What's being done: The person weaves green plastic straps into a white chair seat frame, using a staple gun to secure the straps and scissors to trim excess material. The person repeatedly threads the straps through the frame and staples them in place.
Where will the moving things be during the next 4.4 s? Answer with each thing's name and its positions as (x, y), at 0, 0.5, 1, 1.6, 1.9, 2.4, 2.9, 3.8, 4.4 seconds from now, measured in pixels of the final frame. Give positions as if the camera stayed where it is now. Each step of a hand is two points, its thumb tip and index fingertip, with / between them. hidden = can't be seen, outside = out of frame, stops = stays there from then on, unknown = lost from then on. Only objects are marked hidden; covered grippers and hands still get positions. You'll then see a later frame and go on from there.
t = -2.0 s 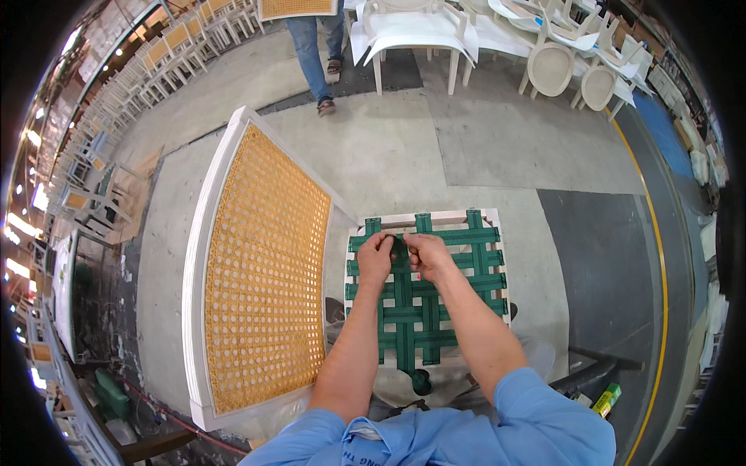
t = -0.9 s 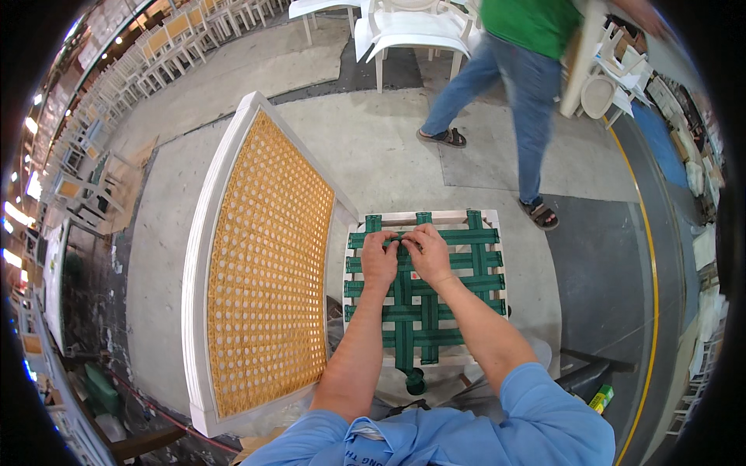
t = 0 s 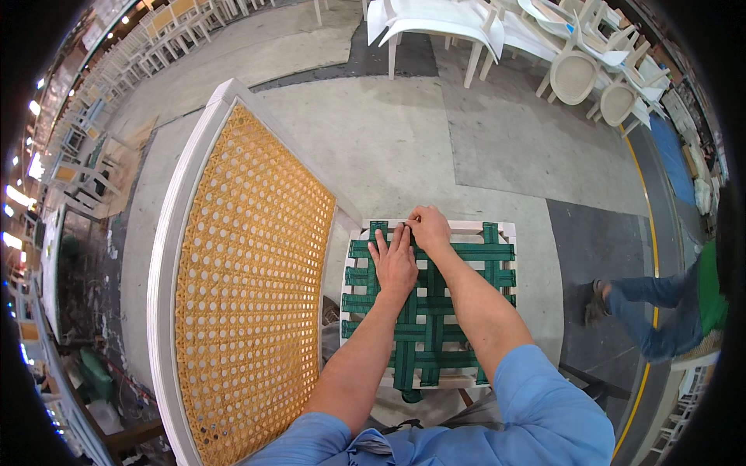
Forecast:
green webbing strap with roll: (406, 332) (406, 328) (391, 331) (410, 335) (412, 335) (416, 336) (419, 334) (426, 326) (427, 328)
yellow pneumatic staple gun: hidden hidden (558, 428) (586, 382) (481, 261) (437, 238) (429, 235) (422, 238) (431, 237)
right hand: (408, 221)/(411, 220) (550, 302)/(545, 303) (552, 438)/(555, 438) (590, 364)/(588, 360) (475, 232)/(473, 236) (424, 207)/(427, 217) (416, 209)/(421, 220) (412, 215)/(418, 223) (422, 214)/(426, 223)

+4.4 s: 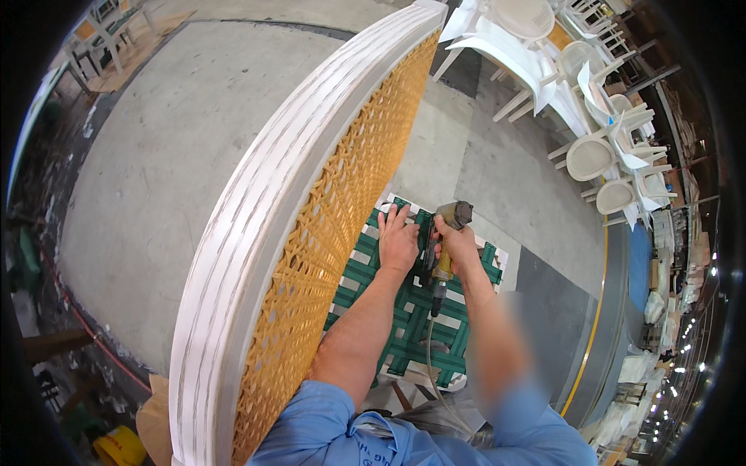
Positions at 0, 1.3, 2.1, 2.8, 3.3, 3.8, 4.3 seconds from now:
green webbing strap with roll: (399, 320) (377, 327) (371, 338) (366, 339) (368, 325) (376, 320) (365, 332)
yellow pneumatic staple gun: (444, 239) (489, 451) outside stops
left hand: (416, 231)/(418, 227) (382, 335)/(376, 334) (373, 343)/(370, 348) (353, 375)/(345, 376) (374, 338)/(379, 355) (373, 332)/(379, 347) (362, 353)/(366, 357)
right hand: (437, 215)/(435, 223) (506, 439)/(497, 439) (418, 386)/(416, 377) (352, 354)/(360, 358) (360, 341)/(354, 342) (366, 338)/(358, 338) (385, 315)/(376, 312)

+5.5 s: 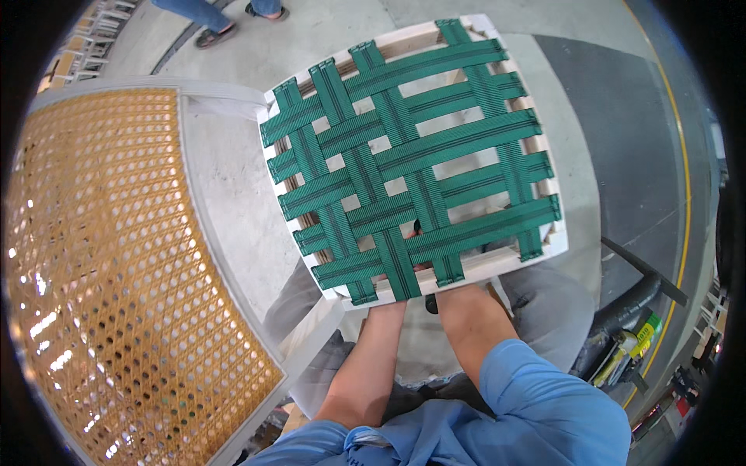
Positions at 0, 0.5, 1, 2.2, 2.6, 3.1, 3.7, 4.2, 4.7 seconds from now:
green webbing strap with roll: (396, 266) (439, 259) (410, 243) (427, 223) (429, 215) (430, 249) (403, 289) (411, 286) (409, 288)
yellow pneumatic staple gun: (613, 355) (613, 355) (630, 358) (445, 328) (437, 323) (506, 354) (463, 341) (451, 316) (436, 317)
left hand: (369, 244)/(390, 231) (393, 223)/(397, 222) (384, 222)/(394, 220) (397, 222)/(413, 208) (398, 219)/(413, 212) (441, 268)/(441, 265) (389, 238)/(399, 243) (400, 219)/(419, 232) (394, 219)/(415, 229)
right hand: (430, 224)/(418, 227) (593, 331)/(591, 326) (612, 353)/(627, 337) (415, 310)/(426, 311) (406, 310)/(419, 308) (493, 336)/(495, 324) (437, 327)/(444, 322) (421, 303)/(433, 289) (407, 309)/(415, 295)

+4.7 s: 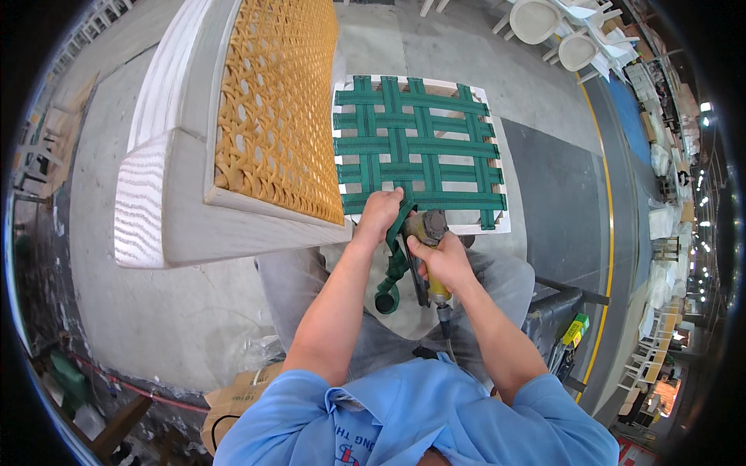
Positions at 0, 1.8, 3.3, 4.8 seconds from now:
green webbing strap with roll: (395, 247) (384, 272) (400, 247) (449, 277)
yellow pneumatic staple gun: (429, 252) (529, 346) hidden (545, 348)
red-handled scissors: (536, 397) (536, 397) (448, 240) (531, 392)
left hand: (401, 186)/(411, 200) (392, 242)/(384, 238) (385, 200)/(391, 201) (467, 222)/(464, 195)
right hand: (411, 239)/(412, 237) (545, 333)/(533, 335) (450, 250)/(446, 230) (551, 334)/(559, 325)

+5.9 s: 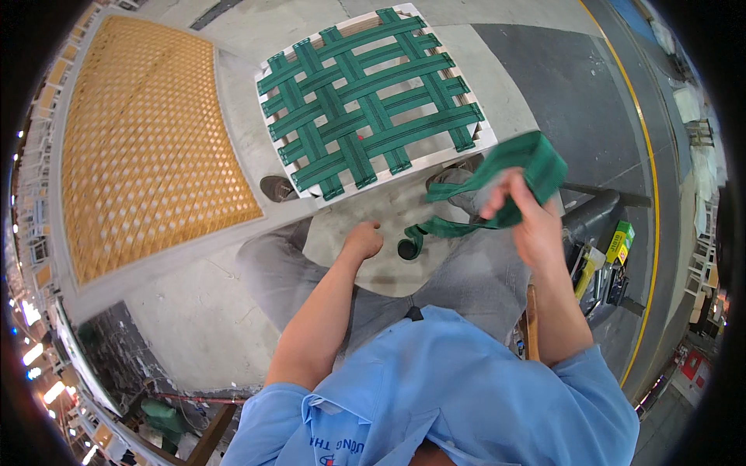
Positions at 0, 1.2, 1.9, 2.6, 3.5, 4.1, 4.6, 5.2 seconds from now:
green webbing strap with roll: (513, 181) (516, 201) (513, 204) (542, 248) (692, 147) (631, 266) (605, 281) (371, 202)
left hand: (379, 237)/(376, 224) (373, 192)/(376, 195) (378, 170)/(393, 172) (443, 248)/(439, 214) (644, 183)/(625, 105) (554, 261)/(564, 208) (545, 291)/(536, 245) (266, 97)/(316, 76)
right hand: (519, 176)/(500, 177) (513, 207)/(518, 195) (515, 206)/(512, 196) (555, 255)/(577, 229) (620, 125)/(641, 78) unknown

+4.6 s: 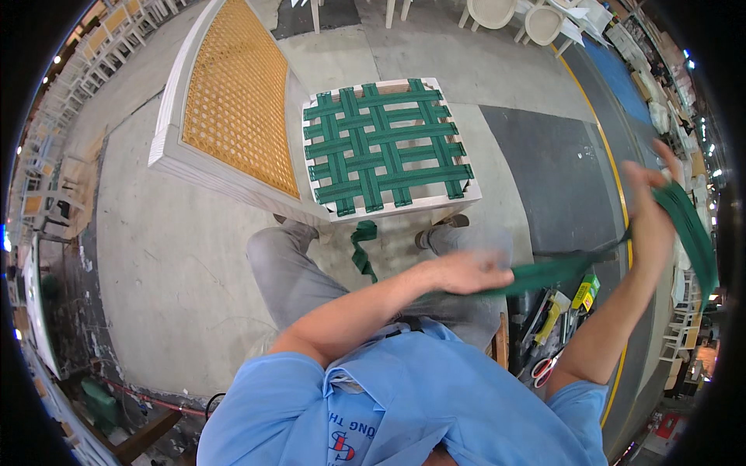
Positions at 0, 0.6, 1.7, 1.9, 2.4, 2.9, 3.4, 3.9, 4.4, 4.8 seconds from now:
green webbing strap with roll: (559, 270) (400, 177) (377, 262) (382, 242) (414, 220) (401, 219) (410, 217) (398, 206) (397, 208) (403, 191)
left hand: (511, 285)/(504, 261) (374, 98)/(398, 97) (373, 222)/(395, 227) (384, 225)/(400, 228) (407, 202)/(412, 197) (398, 202)/(401, 195) (397, 187)/(403, 178) (388, 128)/(399, 133) (382, 128)/(398, 126) (397, 189)/(398, 198)
right hand: (627, 167)/(649, 152) (427, 256)/(445, 213) (387, 242)/(388, 233) (408, 204)/(390, 220) (416, 203)/(409, 210) (424, 187)/(419, 189) (403, 174)/(404, 172) (405, 142)/(408, 136) (411, 132)/(413, 135) (416, 121)/(416, 126)

